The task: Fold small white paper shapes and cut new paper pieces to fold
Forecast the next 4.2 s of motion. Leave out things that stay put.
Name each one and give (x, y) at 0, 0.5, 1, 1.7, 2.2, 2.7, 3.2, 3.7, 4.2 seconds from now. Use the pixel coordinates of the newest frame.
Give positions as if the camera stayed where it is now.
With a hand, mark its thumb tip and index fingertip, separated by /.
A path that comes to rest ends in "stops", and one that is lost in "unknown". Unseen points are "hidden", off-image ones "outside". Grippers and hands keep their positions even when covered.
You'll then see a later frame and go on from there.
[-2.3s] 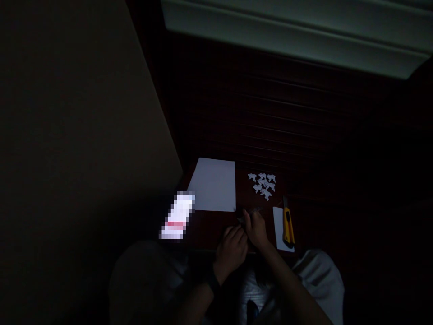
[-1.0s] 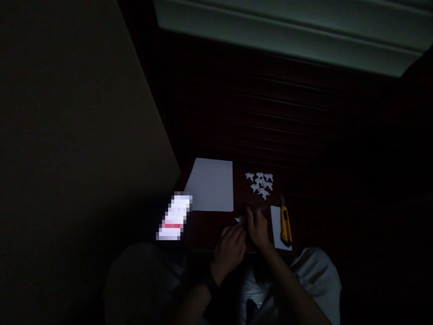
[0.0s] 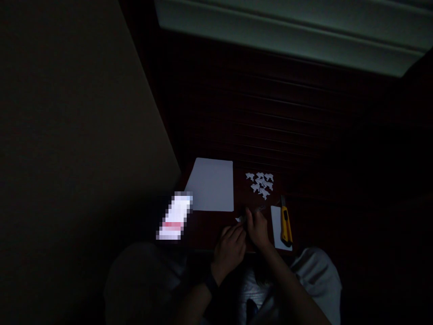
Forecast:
small folded white paper shape: (239, 220) (239, 220) (241, 220) (242, 221) (240, 222) (243, 218) (244, 211) (242, 184) (247, 179)
dark pen: (256, 212) (256, 212) (262, 214) (268, 215) (268, 221) stops
left hand: (245, 242)/(250, 232) (245, 242)/(250, 232) (245, 243)/(250, 230) (242, 243)/(251, 230) (224, 238)/(229, 233) (223, 242)/(228, 236) (223, 244)/(228, 237) stops
right hand: (249, 213)/(249, 218) (249, 213)/(248, 218) (256, 212)/(252, 209) (271, 220)/(264, 210) (246, 227)/(249, 224) (248, 226)/(247, 221) (250, 219)/(248, 211) (249, 188)/(247, 183) (250, 182)/(249, 173)

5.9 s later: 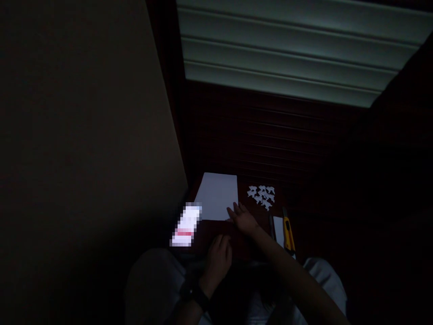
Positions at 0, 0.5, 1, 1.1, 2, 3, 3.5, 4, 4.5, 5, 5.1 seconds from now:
left hand: (227, 245)/(231, 239) (200, 235)/(184, 223) (194, 236)/(183, 226) stops
right hand: (229, 222)/(229, 209) (230, 221)/(230, 210) (233, 219)/(231, 211) (234, 219)/(231, 211) (233, 205)/(238, 207) (234, 206)/(236, 208) (231, 210)/(237, 206) (229, 214)/(232, 207) (232, 216)/(233, 209) (233, 217)/(235, 214) (235, 213)/(235, 214)

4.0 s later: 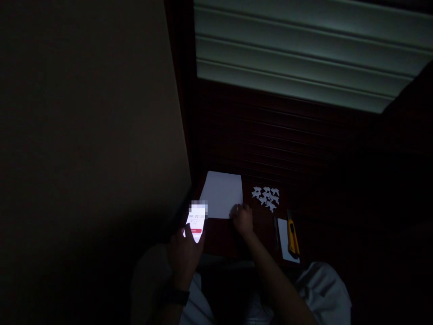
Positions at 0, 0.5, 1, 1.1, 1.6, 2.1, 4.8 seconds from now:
left hand: (202, 233)/(190, 226) (202, 233)/(190, 226) (201, 233)/(188, 226) (202, 233)/(188, 226) (201, 231)/(189, 231) (201, 231)/(190, 233) (233, 222)/(231, 207)
right hand: (234, 214)/(237, 207) (236, 216)/(238, 209) (238, 217)/(239, 213) (239, 213)/(239, 214) (244, 213)/(238, 211) (241, 215)/(239, 214) (231, 172)/(233, 171)

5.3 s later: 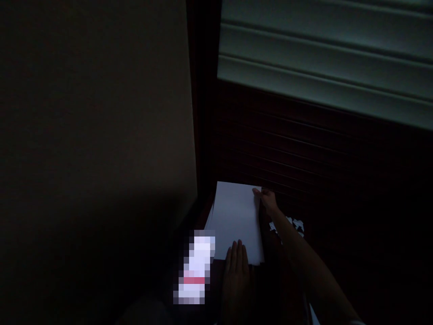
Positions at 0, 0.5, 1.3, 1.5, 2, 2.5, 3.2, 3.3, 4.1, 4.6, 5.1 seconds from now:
white paper sheet: (237, 221) (246, 217) outside outside outside (284, 319) outside outside (298, 308) (312, 293) (294, 288)
left hand: (250, 268)/(247, 248) (255, 277)/(255, 257) unknown
right hand: (254, 190)/(254, 193) (268, 202)/(266, 207) outside outside outside (328, 316)/(312, 311) outside/(319, 318) outside/(324, 324) outside outside/(348, 266) (306, 291)/(304, 269)

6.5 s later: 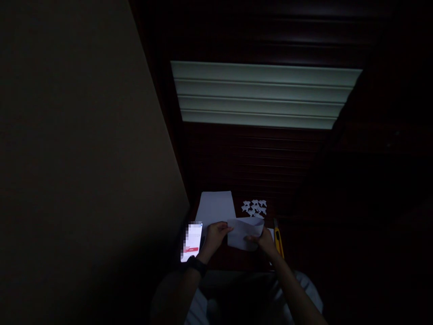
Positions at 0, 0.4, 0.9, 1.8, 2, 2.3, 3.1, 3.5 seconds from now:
white paper sheet: (244, 233) (247, 239) (249, 247) (250, 247) (250, 248) stops
left hand: (233, 227)/(230, 231) (234, 215)/(231, 206) (237, 215)/(236, 208) (239, 217)/(238, 210) stops

